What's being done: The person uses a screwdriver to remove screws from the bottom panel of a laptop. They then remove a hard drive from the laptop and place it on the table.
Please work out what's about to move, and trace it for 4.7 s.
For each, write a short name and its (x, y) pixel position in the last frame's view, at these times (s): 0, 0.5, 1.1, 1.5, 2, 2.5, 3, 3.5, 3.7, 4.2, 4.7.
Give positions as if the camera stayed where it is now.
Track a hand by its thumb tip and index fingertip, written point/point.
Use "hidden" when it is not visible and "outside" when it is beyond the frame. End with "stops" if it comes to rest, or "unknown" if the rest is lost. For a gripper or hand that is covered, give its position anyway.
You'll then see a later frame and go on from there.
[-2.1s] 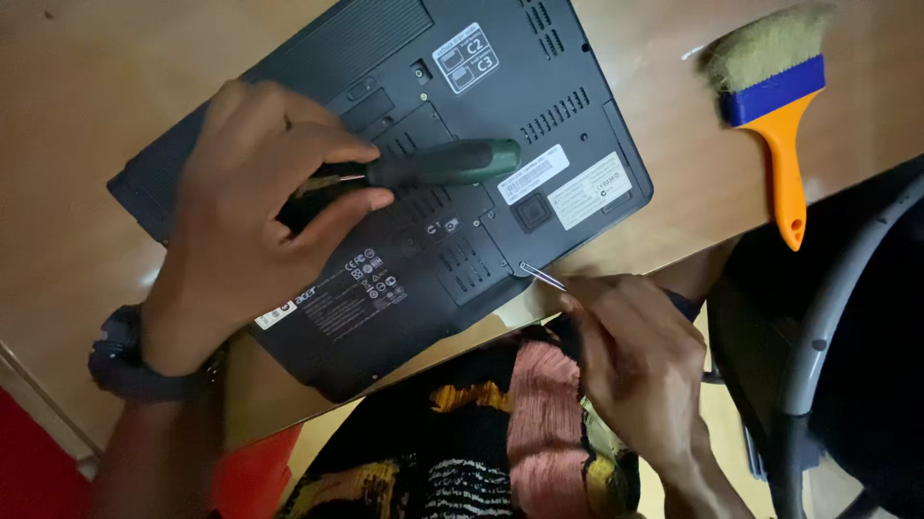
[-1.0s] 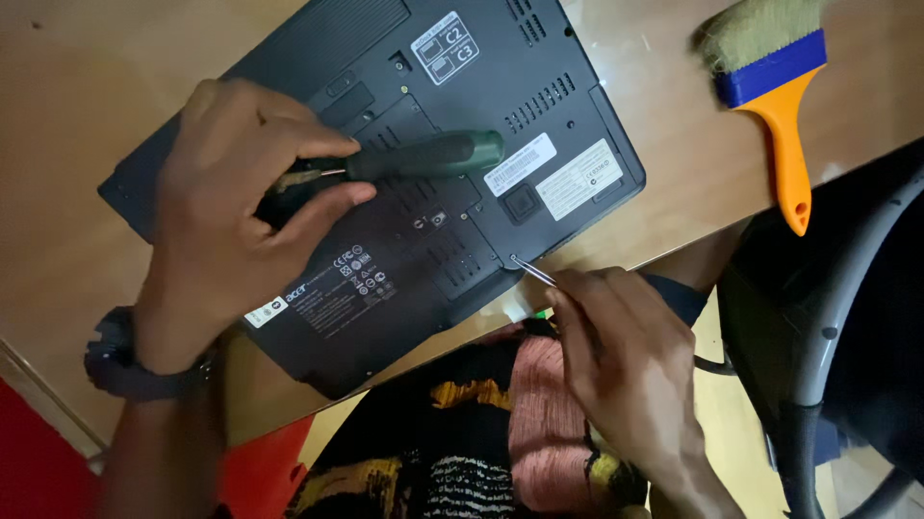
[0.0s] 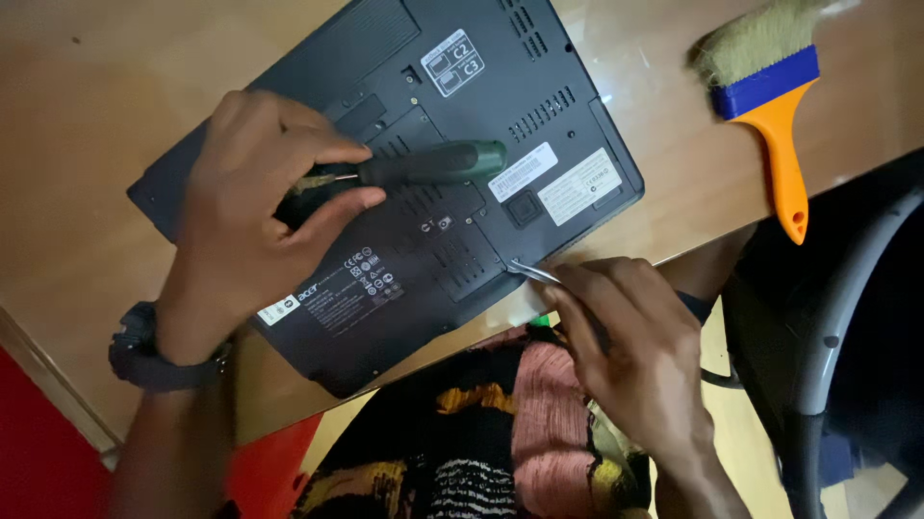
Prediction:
green-handled screwdriver: (400, 169) (403, 169) (406, 173) (406, 174) (412, 173) (536, 211) (681, 231) (628, 228) (623, 233) hidden hidden
metal tweezers: (546, 277) (559, 286) (548, 282) (551, 268) (669, 99) (665, 68) (664, 97) stops
left hand: (384, 196)/(364, 156) (384, 201)/(364, 153) (389, 198)/(370, 154) (388, 199)/(369, 155) (391, 193)/(381, 157) (471, 256)/(487, 208) (587, 298)/(589, 270) (556, 282)/(561, 258) (555, 281)/(560, 259) (539, 294)/(562, 276) (527, 290)/(539, 264)
right hand: (545, 293)/(545, 268) (545, 301)/(546, 282) (553, 295)/(539, 291) (553, 280)/(537, 302) (671, 114)/(679, 115) (711, 111)/(660, 85) (672, 241)/(748, 194) (616, 233)/(671, 196) (608, 246)/(669, 195) (556, 362)/(539, 296) (552, 338)/(539, 305)

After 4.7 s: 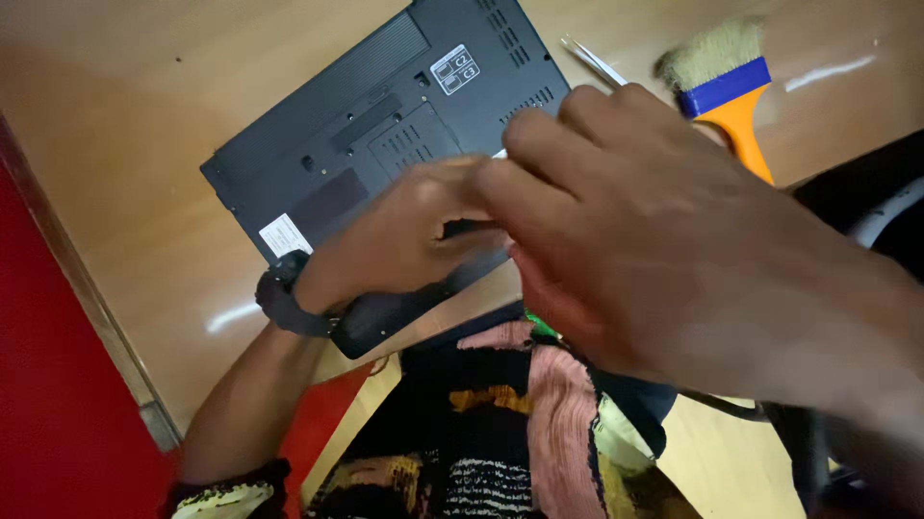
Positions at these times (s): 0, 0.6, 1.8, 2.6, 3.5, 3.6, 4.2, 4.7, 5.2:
green-handled screwdriver: hidden hidden hidden (395, 86) (391, 103) (392, 103) (390, 108) stops
metal tweezers: (609, 75) (609, 75) (609, 75) (605, 75) (545, 287) (537, 278) (530, 267) (532, 273) (528, 267)
left hand: (514, 239)/(523, 217) (514, 240)/(522, 206) (510, 244)/(519, 215) (360, 116)/(353, 125) (358, 134)/(353, 143) stops
right hand: (523, 250)/(510, 217) (517, 290)/(482, 207) (506, 243)/(539, 189) (627, 96)/(630, 88) (574, 309)/(552, 282) (559, 297)/(542, 270) (537, 285)/(523, 260) (541, 287)/(525, 269) (550, 283)/(531, 268)

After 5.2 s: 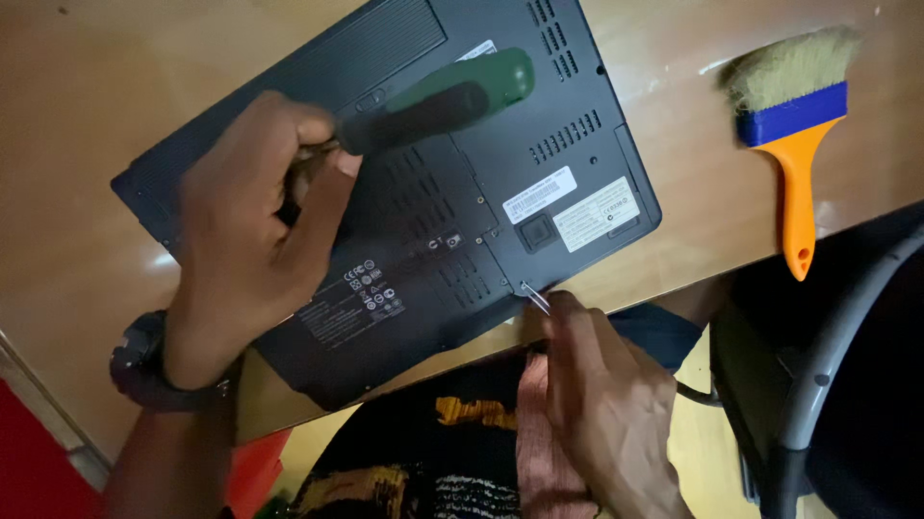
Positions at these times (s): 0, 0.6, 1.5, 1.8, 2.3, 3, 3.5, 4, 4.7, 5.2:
green-handled screwdriver: (397, 121) (402, 124) (405, 123) (404, 123) (403, 122) (402, 122) (397, 117) (673, 271) (640, 276) (600, 349)
metal tweezers: (541, 303) (537, 297) (533, 293) (536, 293) (537, 292) (557, 294) (615, 209) (686, 105) stops
left hand: (345, 159)/(332, 165) (345, 160)/(339, 161) (346, 160)/(335, 167) (351, 166)/(341, 161) (345, 161)/(340, 161) (344, 158)/(339, 158) (331, 156)/(336, 165) (546, 321)/(572, 281) (559, 310)/(566, 282) (550, 346)/(569, 306)
right hand: (567, 327)/(546, 307) (541, 332)/(538, 302) (540, 309)/(519, 334) (539, 310)/(548, 323) (543, 311)/(546, 319) (560, 318)/(560, 313) (698, 105)/(685, 79) (691, 289)/(741, 216) (642, 296)/(678, 259) (596, 437)/(589, 310)

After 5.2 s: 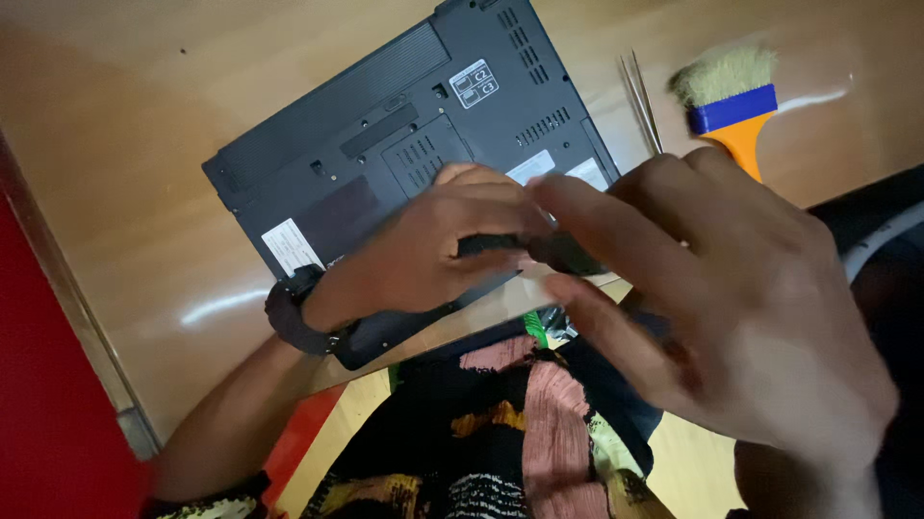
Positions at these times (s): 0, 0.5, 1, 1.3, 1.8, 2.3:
left hand: (530, 261)/(550, 246) (525, 273)/(554, 220) (551, 273)/(547, 222) (574, 311)/(590, 216) (550, 342)/(564, 229) (536, 340)/(567, 252)
right hand: (557, 292)/(547, 199) (532, 262)/(522, 172) (537, 311)/(506, 193) (533, 283)/(636, 257) (519, 328)/(608, 261) (510, 309)/(647, 274)

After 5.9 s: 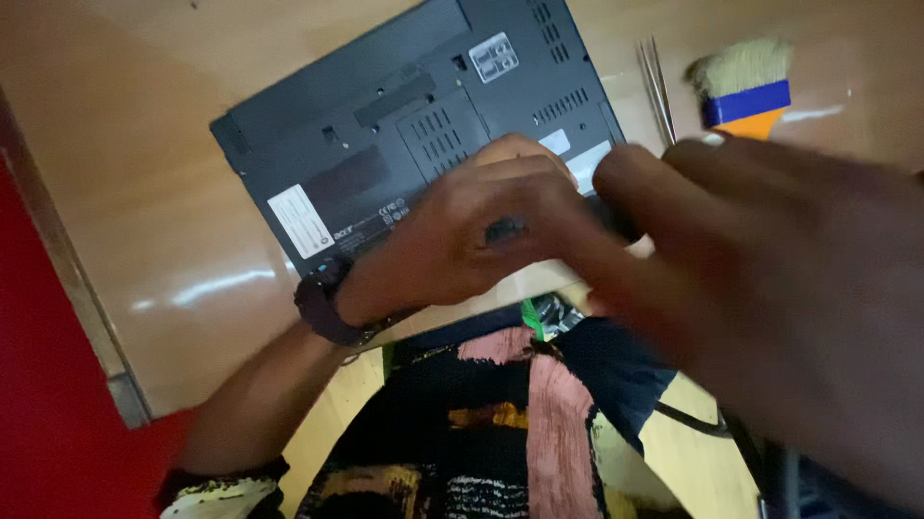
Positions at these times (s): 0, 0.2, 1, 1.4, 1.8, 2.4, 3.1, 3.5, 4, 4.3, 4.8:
green-handled screwdriver: (614, 216) (561, 236) (564, 236) (552, 234) hidden hidden hidden (601, 211) (569, 200) (637, 239) (747, 303)
left hand: (570, 256)/(583, 210) (562, 268)/(581, 229) (562, 272)/(590, 223) (558, 264)/(577, 233) (554, 267)/(570, 227) (549, 266)/(564, 228) (553, 268)/(566, 236) (542, 261)/(567, 226) (556, 255)/(567, 212) (523, 291)/(549, 177) (504, 282)/(518, 191)

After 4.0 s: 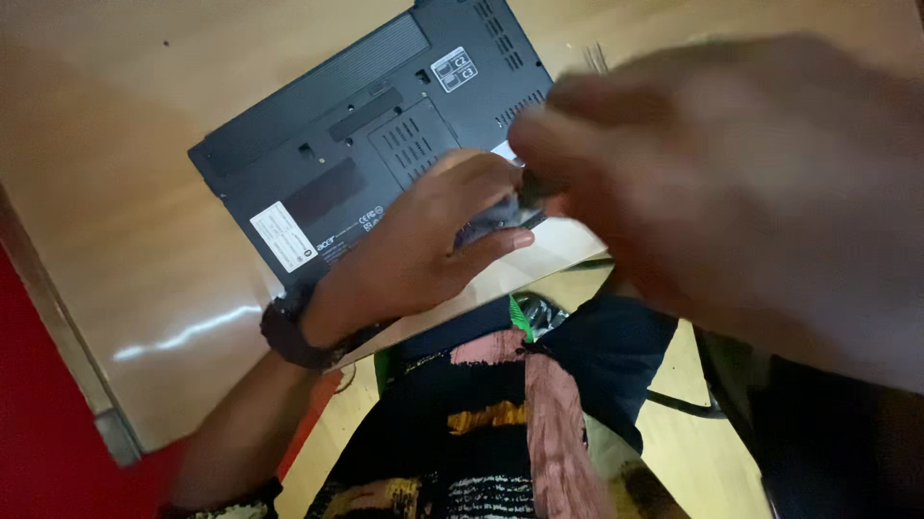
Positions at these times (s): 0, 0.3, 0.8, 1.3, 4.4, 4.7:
green-handled screwdriver: (534, 187) (600, 218) (708, 269) (647, 248) (621, 209) hidden
black Acer laptop: (396, 159) (396, 159) (395, 161) (394, 167) (550, 86) (550, 86)
left hand: (525, 236)/(533, 198) (503, 283)/(514, 169) (484, 277)/(488, 187) (467, 293)/(465, 234) unknown

